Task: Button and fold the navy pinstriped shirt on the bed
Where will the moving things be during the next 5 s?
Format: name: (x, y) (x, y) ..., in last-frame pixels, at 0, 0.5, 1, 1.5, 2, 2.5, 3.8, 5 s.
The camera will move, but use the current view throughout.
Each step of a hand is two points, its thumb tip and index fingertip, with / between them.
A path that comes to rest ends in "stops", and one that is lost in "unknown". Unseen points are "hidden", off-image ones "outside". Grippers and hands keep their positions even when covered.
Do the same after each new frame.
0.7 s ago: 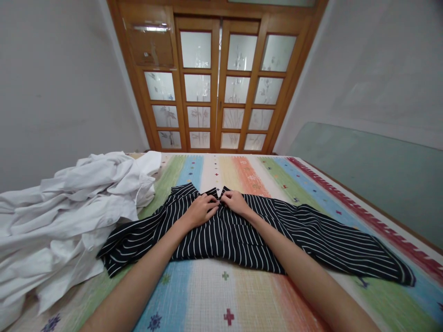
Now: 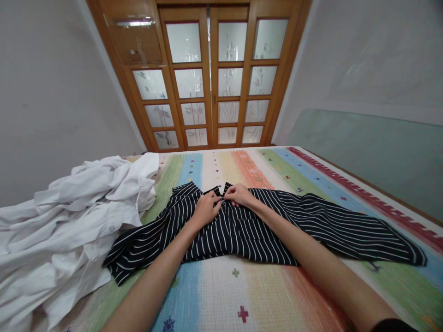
navy pinstriped shirt: (227, 228) (229, 227) (230, 226) (230, 226) (231, 222) (231, 223) (225, 220) (222, 219)
left hand: (221, 202)/(224, 200) (221, 202)/(224, 201) (222, 206)/(227, 204) (222, 205)/(226, 202) (219, 201)/(222, 192) (225, 207)/(234, 206) (218, 199)/(222, 200) (202, 187)/(205, 184)
right hand: (225, 198)/(225, 200) (223, 195)/(225, 199) (223, 197)/(227, 198) (225, 197)/(229, 201) (234, 185)/(236, 191) (235, 176)/(235, 179) (221, 199)/(225, 204) (217, 193)/(221, 199)

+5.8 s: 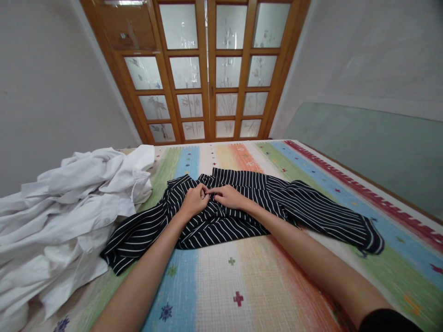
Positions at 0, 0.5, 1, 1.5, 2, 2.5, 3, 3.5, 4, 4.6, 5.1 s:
right hand: (216, 197)/(207, 196) (217, 196)/(218, 195) (218, 195)/(218, 196) (217, 192)/(214, 193) (217, 193)/(213, 196) (216, 191)/(216, 195) stops

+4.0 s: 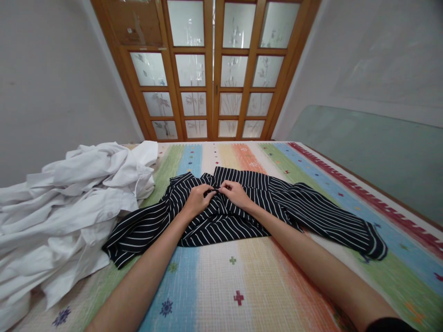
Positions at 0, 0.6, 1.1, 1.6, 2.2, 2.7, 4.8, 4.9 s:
navy pinstriped shirt: (221, 209) (221, 209) (221, 209) (221, 209) (223, 208) (226, 210) (238, 218) (239, 218)
left hand: (215, 192)/(216, 193) (215, 192)/(218, 192) (215, 192)/(219, 191) (216, 194)/(221, 194) (202, 173)/(202, 176) (213, 202)/(211, 207) (231, 233)/(239, 231) (215, 216)/(222, 215)
right hand: (220, 189)/(222, 193) (221, 190)/(221, 193) (220, 188)/(220, 192) (219, 189)/(219, 192) (243, 174)/(244, 177) (221, 201)/(226, 209) (267, 219)/(266, 231) (282, 213)/(280, 224)

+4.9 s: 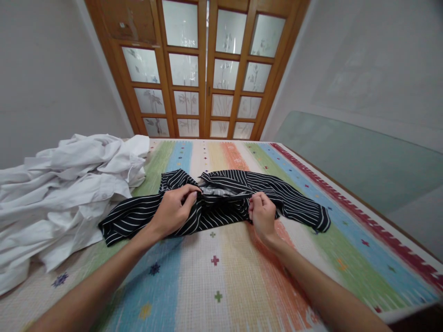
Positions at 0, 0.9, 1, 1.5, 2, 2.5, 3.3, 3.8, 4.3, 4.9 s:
left hand: (197, 194)/(203, 194) (216, 215)/(219, 218) (215, 214)/(218, 220) (215, 219)/(223, 220) (217, 219)/(221, 215) (217, 220)/(222, 222) (220, 221)/(224, 228) (190, 186)/(194, 190) (211, 211)/(215, 217) (219, 223)/(220, 223)
right hand: (252, 195)/(251, 203) (238, 209)/(234, 220) (223, 217)/(227, 230) (219, 223)/(224, 215) (231, 212)/(238, 226) (226, 213)/(228, 221) (227, 219)/(230, 224) (262, 188)/(262, 197) (226, 207)/(224, 223) (222, 219)/(224, 222)

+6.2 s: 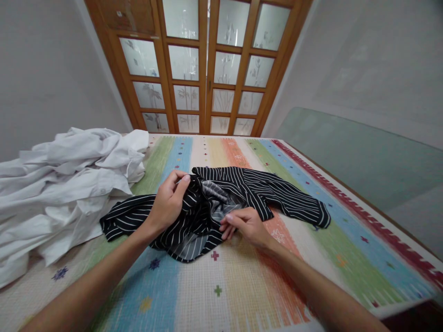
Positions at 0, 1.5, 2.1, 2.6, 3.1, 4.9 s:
navy pinstriped shirt: (215, 202) (217, 201) (217, 201) (217, 201) (215, 207) (61, 166)
left hand: (190, 178)/(190, 184) (216, 219)/(222, 221) (217, 223)/(214, 233) (220, 220)/(222, 228) (166, 175)/(166, 173) (81, 176)/(66, 164)
right hand: (226, 215)/(223, 227) (224, 218)/(227, 228) (219, 225)/(222, 229) (224, 214)/(225, 224) (271, 177)/(270, 179) (211, 232)/(204, 223)

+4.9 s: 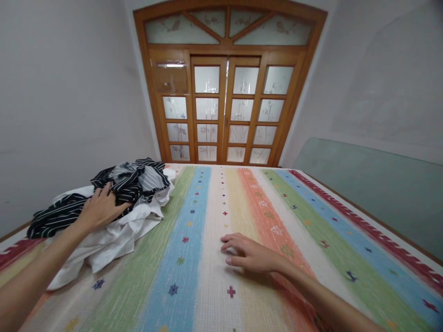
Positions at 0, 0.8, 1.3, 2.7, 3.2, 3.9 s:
left hand: (132, 199)/(123, 189) (215, 239)/(216, 220) unknown
right hand: (228, 262)/(222, 252) (241, 238)/(237, 220) (237, 237)/(234, 220) stops

